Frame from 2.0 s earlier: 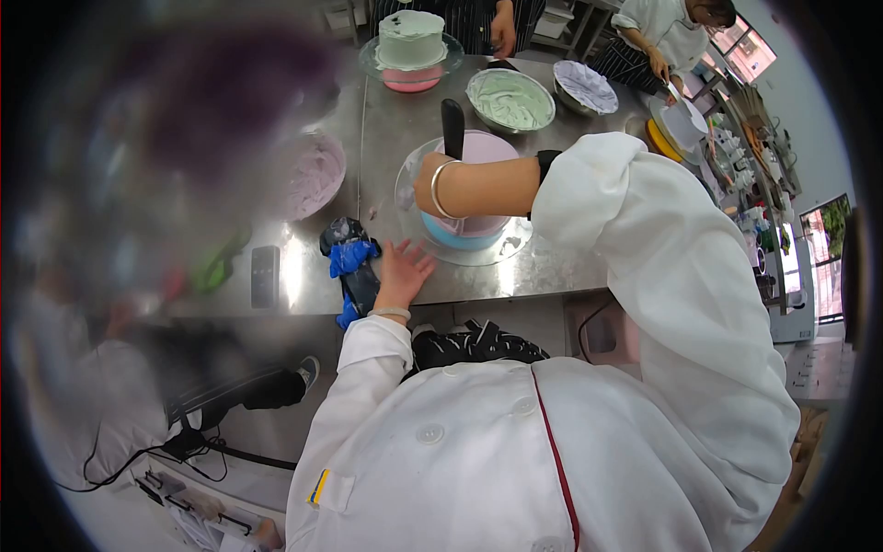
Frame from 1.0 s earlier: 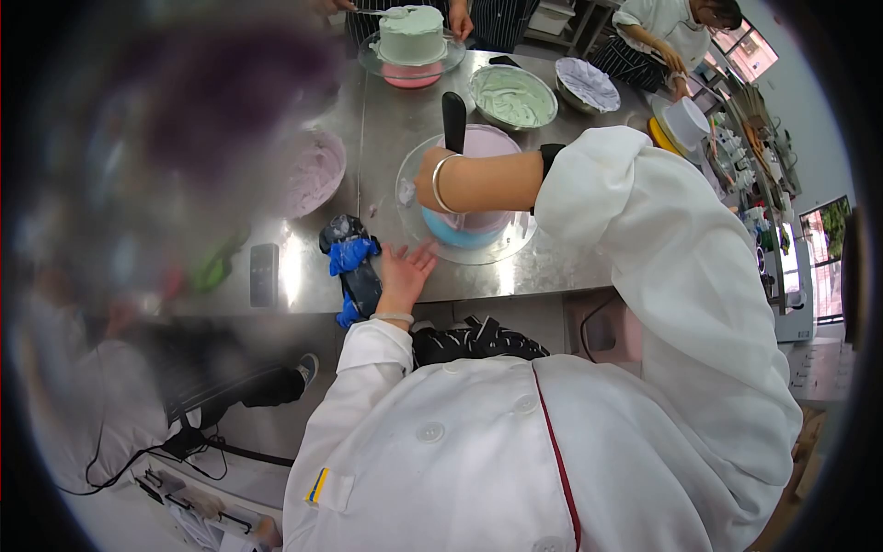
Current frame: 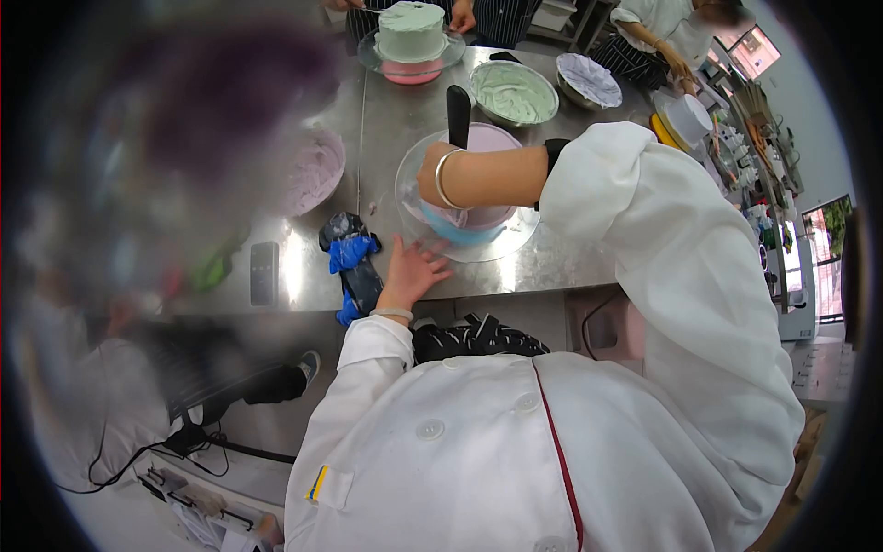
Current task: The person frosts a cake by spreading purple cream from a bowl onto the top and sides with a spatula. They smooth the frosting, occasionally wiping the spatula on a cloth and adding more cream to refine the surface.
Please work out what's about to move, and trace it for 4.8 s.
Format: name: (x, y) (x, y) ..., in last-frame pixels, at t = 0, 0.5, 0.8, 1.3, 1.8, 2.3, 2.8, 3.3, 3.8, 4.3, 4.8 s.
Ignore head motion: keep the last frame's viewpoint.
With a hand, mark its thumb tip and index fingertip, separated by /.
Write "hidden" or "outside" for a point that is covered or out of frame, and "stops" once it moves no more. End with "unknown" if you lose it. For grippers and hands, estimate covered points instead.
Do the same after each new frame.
black-handled icing spatula: (458, 137) (458, 139) (456, 140) (458, 143) (461, 145) (460, 147) (575, 159) (310, 183) (370, 237) (349, 241) (354, 256)
glass turntable with blue base: (468, 235) (468, 237) (468, 237) (467, 237) (468, 235) (466, 236) (460, 235) (447, 223) stops
purple frosted cake: (484, 142) (484, 143) (484, 144) (485, 144) (485, 146) (485, 148) (477, 174) stops
left hand: (389, 234)/(420, 236) (394, 234)/(424, 238) (387, 237)/(418, 237) (394, 238)/(427, 241) (391, 236)/(420, 242) (375, 226)/(400, 232) (382, 222)/(402, 231) (295, 236)/(302, 233) (287, 216)/(290, 214) (287, 217)/(288, 215) (339, 263)/(335, 257)
right hand: (459, 198)/(453, 191) (457, 197)/(452, 190) (457, 199)/(453, 193) (457, 201)/(452, 195) (458, 203)/(453, 196) (459, 202)/(454, 197) (569, 224)/(557, 211) (334, 214)/(320, 192) (373, 249)/(374, 240) (360, 261)/(354, 263) (360, 280)/(366, 261)

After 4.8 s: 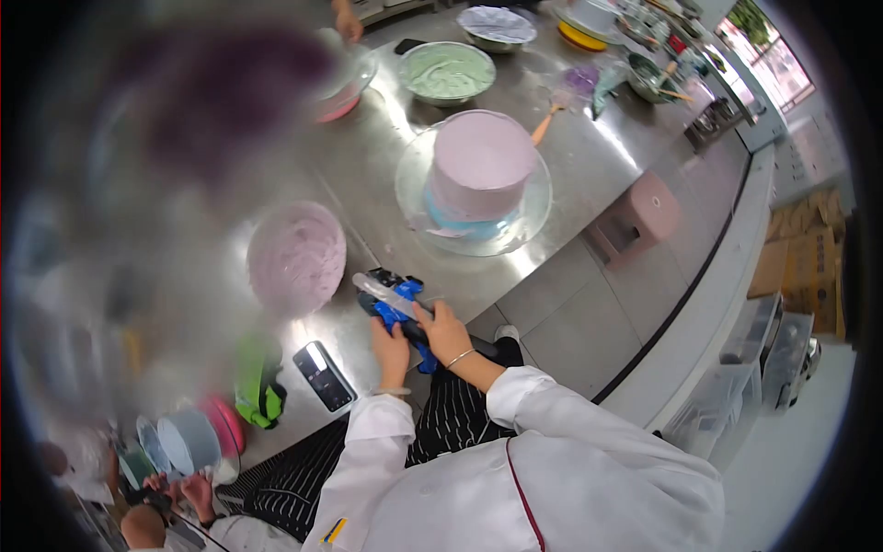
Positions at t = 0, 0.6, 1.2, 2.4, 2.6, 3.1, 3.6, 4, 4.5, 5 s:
black-handled icing spatula: (404, 306) (533, 348) (597, 219) (529, 120) (525, 124) (531, 150) (562, 148) (538, 133) (530, 136) (527, 234)
glass turntable with blue base: (469, 226) (469, 226) (471, 227) (484, 231) (486, 232) (484, 234) (483, 236) (484, 235) (487, 233) (470, 224)
left hand: (393, 322)/(385, 318) (410, 271)/(389, 259) (453, 249)/(454, 241) (479, 255)/(470, 253) (481, 255)/(471, 253) (482, 253)/(473, 251) (503, 255)/(497, 250) (479, 252)/(459, 251) (492, 251)/(472, 249) (485, 268)/(472, 262)
right hand: (424, 325)/(419, 304) (553, 364)/(544, 349) (598, 246)/(600, 216) (552, 138)/(543, 123) (548, 140)/(538, 126) (566, 160)/(553, 146) (575, 176)/(564, 156) (556, 162)/(551, 135) (554, 159)/(543, 131) (564, 234)/(539, 213)

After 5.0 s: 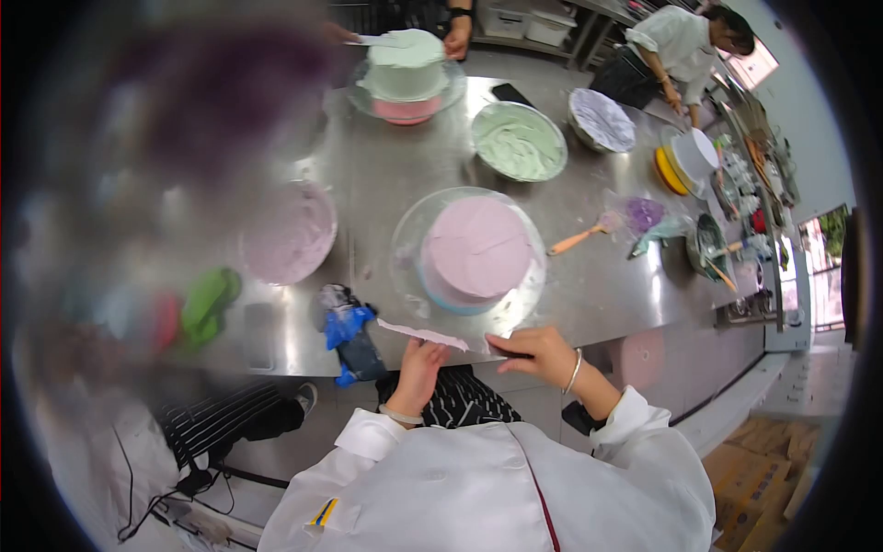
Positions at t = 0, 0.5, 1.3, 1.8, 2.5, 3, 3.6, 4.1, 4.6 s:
black-handled icing spatula: (466, 346) (333, 283) (366, 298) (344, 260) (362, 317) (372, 334) (484, 401) (561, 280) (548, 247)
left hand: (428, 342)/(423, 328) (276, 349)/(277, 342) (302, 322)/(299, 313) (271, 267)/(276, 271) (271, 283)/(277, 284) (365, 354)/(363, 350) (382, 282)/(383, 271) (413, 304)/(414, 298) (420, 307)/(412, 298)
right hand: (498, 366)/(489, 335) (348, 313)/(348, 330) (381, 338)/(376, 314) (362, 293)/(355, 269) (376, 344)/(369, 352) (370, 349)/(372, 359) (491, 425)/(485, 405) (562, 317)/(567, 295) (562, 278)/(560, 254)

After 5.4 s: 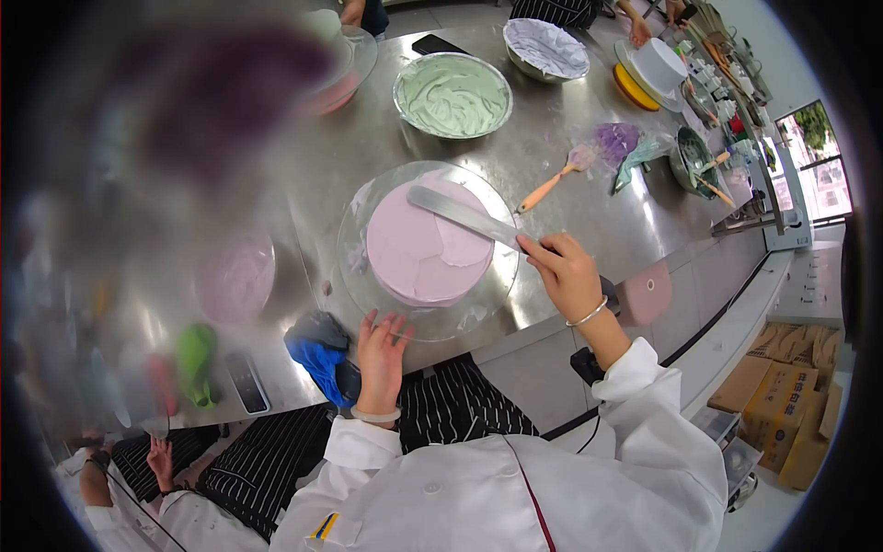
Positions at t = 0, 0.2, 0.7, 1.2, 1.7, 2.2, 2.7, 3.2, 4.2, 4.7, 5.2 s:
black-handled icing spatula: (497, 232) (495, 252) (546, 260) (521, 229) (509, 232) (476, 303) (259, 301) (264, 309) (373, 385) (543, 312) (519, 231)
glass turntable with blue base: (428, 309) (428, 310) (427, 305) (427, 307) (430, 308) (427, 306) (413, 280) (413, 280) (413, 280) (420, 296) (422, 307)
left hand: (385, 324)/(378, 310) (386, 326)/(378, 311) (404, 340)/(395, 325) (387, 332)/(375, 317) (392, 335)/(382, 319) (410, 344)/(399, 325) (284, 396)/(282, 383) (243, 346)/(243, 333) (343, 357)/(341, 347) (347, 304)/(356, 297) (360, 302)/(365, 296)
right hand: (534, 262)/(523, 238) (536, 281)/(524, 260) (544, 308)/(547, 265) (535, 264)/(537, 232) (529, 268)/(530, 235) (504, 340)/(503, 304) (290, 328)/(277, 305) (295, 331)/(296, 336) (391, 397)/(394, 406) (543, 353)/(547, 328) (534, 269)/(530, 244)

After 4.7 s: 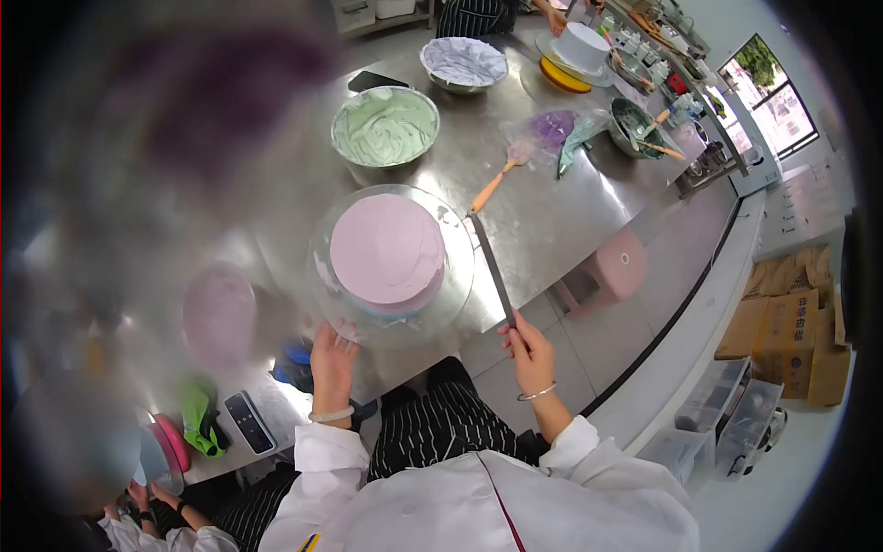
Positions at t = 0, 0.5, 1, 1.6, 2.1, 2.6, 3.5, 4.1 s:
black-handled icing spatula: (502, 297) (461, 227) (452, 227) (431, 282) (473, 250) (453, 243) (294, 361) (267, 357)
left hand: (323, 326)/(331, 320) (334, 322)/(340, 318) (348, 327)/(341, 322) (358, 336)/(352, 327) (368, 349)/(363, 337) (374, 349)/(364, 338) (352, 396)/(344, 382) (286, 411)/(277, 400)
right hand: (512, 334)/(510, 310) (482, 258)/(473, 236) (482, 252)/(471, 232) (478, 299)/(458, 284) (485, 285)/(482, 250) (482, 278)/(470, 247) (331, 391)/(313, 362) (296, 374)/(290, 371)

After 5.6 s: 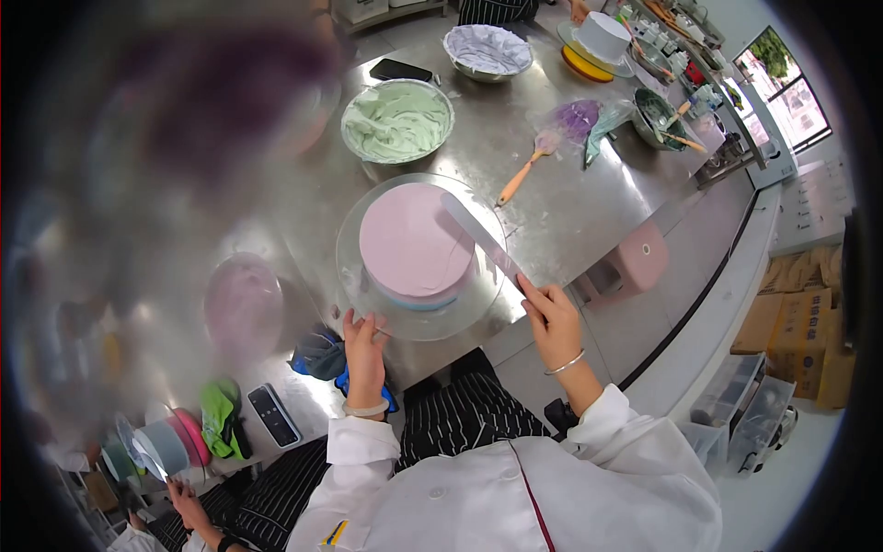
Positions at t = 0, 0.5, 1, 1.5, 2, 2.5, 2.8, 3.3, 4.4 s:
black-handled icing spatula: (505, 264) (495, 262) (481, 278) (401, 358) (384, 391) (291, 352) (277, 336) (365, 371) (434, 384)
left hand: (366, 318)/(353, 309) (395, 335)/(384, 323) (407, 353)/(399, 333) (418, 361)/(408, 338) (412, 369)/(402, 351) (344, 435)/(344, 427) (327, 439)/(327, 431) (329, 379)/(310, 369) (378, 347)/(352, 331)
right hand: (527, 305)/(523, 279) (524, 299)/(515, 274) (508, 315)/(500, 291) (442, 378)/(426, 358) (430, 417)/(411, 399) (331, 379)/(312, 358) (312, 356)/(290, 342) (405, 390)/(383, 377) (470, 396)/(447, 380)

